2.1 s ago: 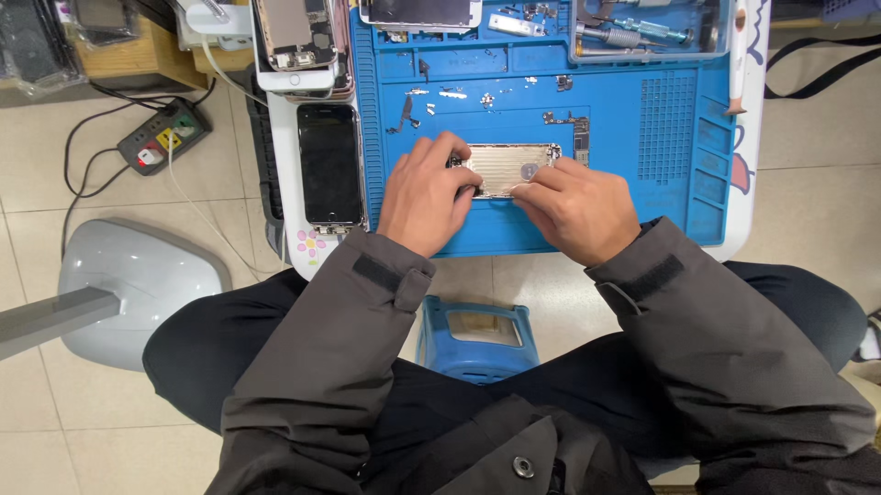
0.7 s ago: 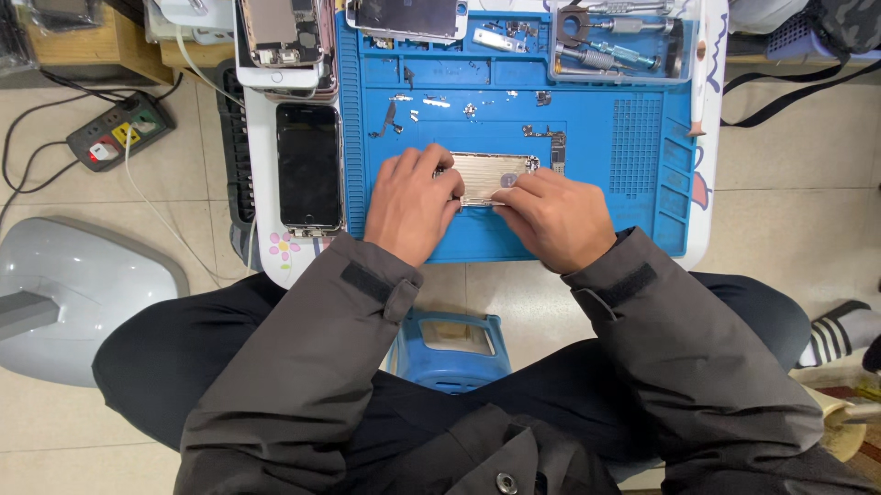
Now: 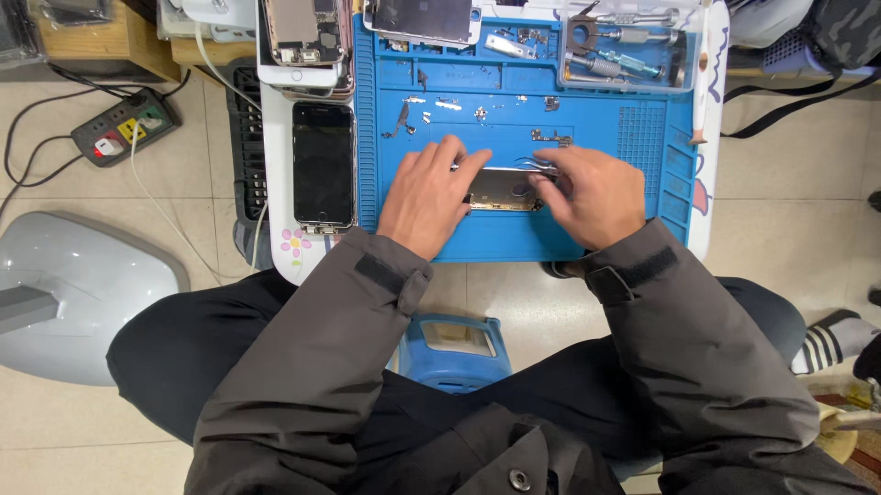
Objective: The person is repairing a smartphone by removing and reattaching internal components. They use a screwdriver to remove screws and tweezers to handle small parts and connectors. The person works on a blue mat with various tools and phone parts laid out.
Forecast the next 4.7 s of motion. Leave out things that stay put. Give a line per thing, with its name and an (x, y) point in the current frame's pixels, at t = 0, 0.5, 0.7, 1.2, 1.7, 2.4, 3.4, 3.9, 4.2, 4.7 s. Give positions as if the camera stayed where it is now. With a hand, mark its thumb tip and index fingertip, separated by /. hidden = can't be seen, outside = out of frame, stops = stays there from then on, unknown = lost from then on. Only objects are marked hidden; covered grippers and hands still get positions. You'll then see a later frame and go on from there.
curved metal tweezers: (542, 168) (551, 165) (555, 168) (602, 148) (682, 122) (613, 66) (607, 68) (630, 173) (627, 169) (631, 155)
left hand: (464, 205)/(481, 159) (463, 190)/(467, 177) (470, 190)/(474, 181) (473, 187)/(478, 179) (472, 187)/(478, 181) (472, 185)/(481, 178) (472, 184)/(482, 179) (476, 186)/(488, 181) (477, 189)/(490, 183) (523, 193)/(516, 159)
right hand: (539, 173)/(540, 157) (536, 175)/(535, 165) (537, 176)/(537, 170) (551, 165)/(559, 127) (632, 111)/(639, 94) (572, 71)/(572, 76) (569, 72)/(570, 71) (564, 160)/(557, 155) (555, 153)/(549, 147) (551, 150)/(545, 146)

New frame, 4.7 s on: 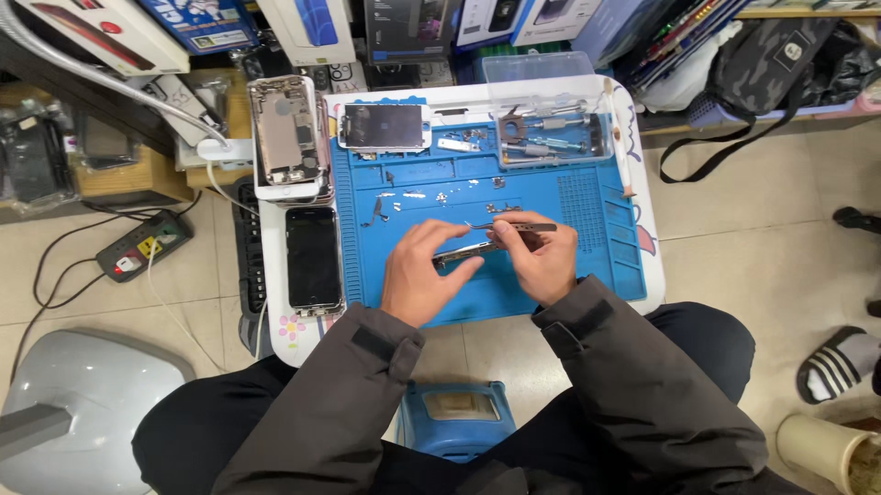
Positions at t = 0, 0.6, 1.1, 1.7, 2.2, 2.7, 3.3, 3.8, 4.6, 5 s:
curved metal tweezers: (520, 227) (509, 234) (509, 233) (566, 217) (564, 216) (550, 227) stops
light blue precision screwdriver: (559, 143) (559, 143) (559, 143) (559, 143) (559, 143) (559, 143) (557, 142) (602, 121) (562, 125) (566, 174)
left hand: (480, 260)/(470, 233) (453, 228)/(459, 222) stops
right hand: (497, 222)/(492, 219) (496, 228)/(492, 226) (494, 227)/(490, 226) (544, 206)/(538, 208) (571, 240)/(551, 231) (566, 239)/(544, 227) (565, 146)/(569, 139) (597, 115)/(601, 114) (550, 124)/(548, 121) (543, 172)/(544, 174)

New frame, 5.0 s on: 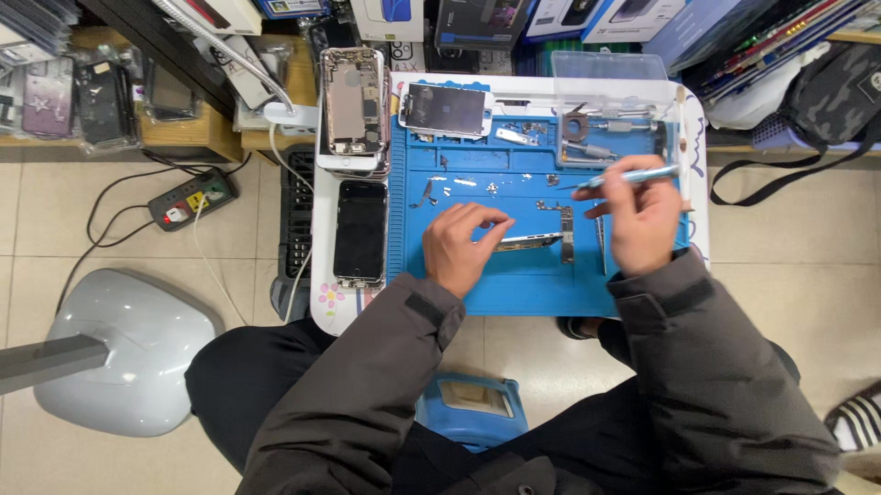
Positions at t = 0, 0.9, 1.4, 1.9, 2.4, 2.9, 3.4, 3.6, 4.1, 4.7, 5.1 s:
gold phone rear housing: (523, 242) (516, 242) (517, 242) (513, 241) (515, 244) (516, 243) (515, 242) (512, 241) (505, 241) (498, 243) (496, 243)
light blue precision screwdriver: (630, 177) (563, 214) (563, 215) (563, 212) (562, 214) (571, 209) (579, 208) (571, 217) (544, 234) (533, 235) (528, 237)
left hand: (507, 223)/(505, 224) (503, 219)/(504, 222) (504, 219)/(503, 222) (505, 220)/(506, 222) (505, 220)/(506, 223) (506, 218)/(508, 220) (491, 255)/(497, 235) (490, 254)/(494, 236) (488, 251)/(493, 241) stops
right hand: (607, 172)/(607, 174) (537, 213)/(537, 211) (535, 213)/(536, 211) (536, 210)/(539, 210) (537, 212)/(538, 212) (548, 206)/(547, 207) (550, 209)/(566, 203) (557, 211)/(555, 218) (522, 234)/(528, 233) (515, 231)/(516, 236) (510, 230)/(511, 237)

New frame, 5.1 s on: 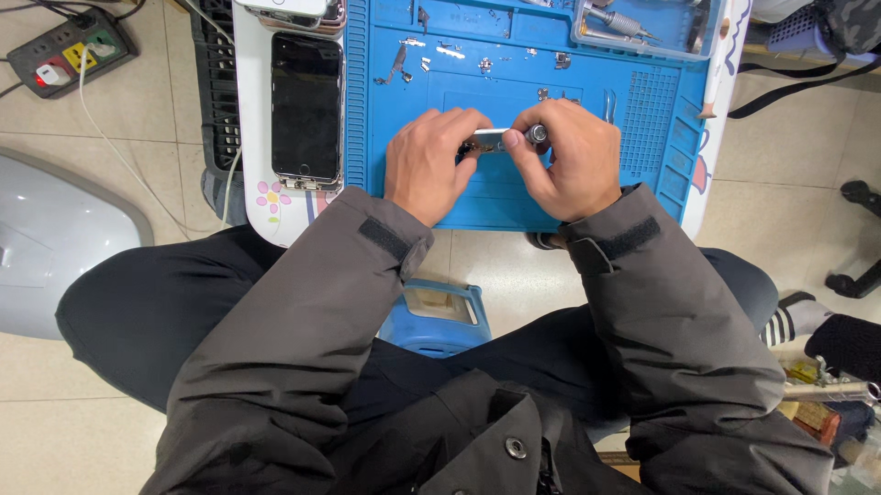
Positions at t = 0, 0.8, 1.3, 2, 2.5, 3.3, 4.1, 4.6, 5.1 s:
light blue precision screwdriver: (534, 135) (530, 134) (504, 128) hidden hidden hidden hidden hidden hidden
right hand: (512, 125)/(512, 134) (508, 127)/(510, 131) (503, 130)/(496, 121) (500, 118)/(498, 113) (503, 120)/(500, 116) (501, 117)/(496, 114) stops

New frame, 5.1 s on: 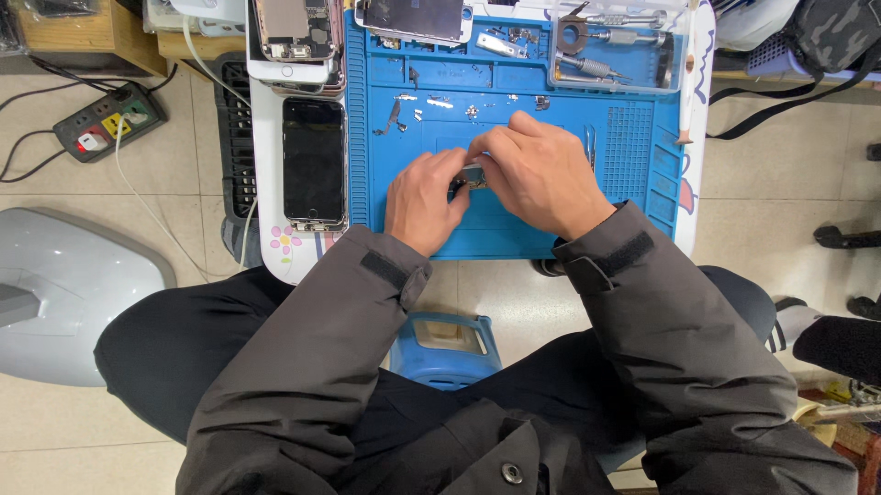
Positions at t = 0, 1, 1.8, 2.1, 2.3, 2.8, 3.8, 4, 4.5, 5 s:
gold phone rear housing: (474, 176) (473, 176) (472, 181) (470, 179) (472, 180) (495, 176) stops
curved metal tweezers: (591, 146) (591, 146) (591, 146) (591, 146) (591, 146) (591, 146) (591, 146) (591, 146) (595, 142) (598, 60)
right hand: (485, 154)/(481, 151) (480, 161)/(492, 163) (486, 165)/(496, 167) (479, 161)/(492, 166) (481, 164)/(498, 164) (648, 66)/(648, 52) (621, 101)/(628, 109) (600, 157)/(611, 164) (593, 144)/(603, 148) (571, 76)/(568, 77)

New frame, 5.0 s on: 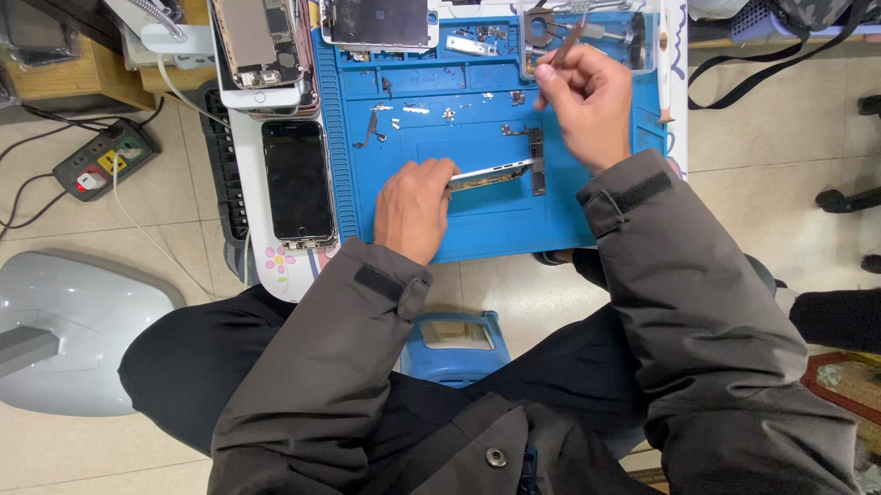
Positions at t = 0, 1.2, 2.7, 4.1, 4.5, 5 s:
curved metal tweezers: (564, 49) (540, 66) (541, 164) (529, 196) stops
left hand: (439, 187)/(452, 179) (437, 188)/(448, 188) (468, 171)/(476, 173) stops
right hand: (541, 68)/(538, 69) (516, 64)/(521, 58) (516, 161)/(511, 165) (509, 190)/(494, 189) stops

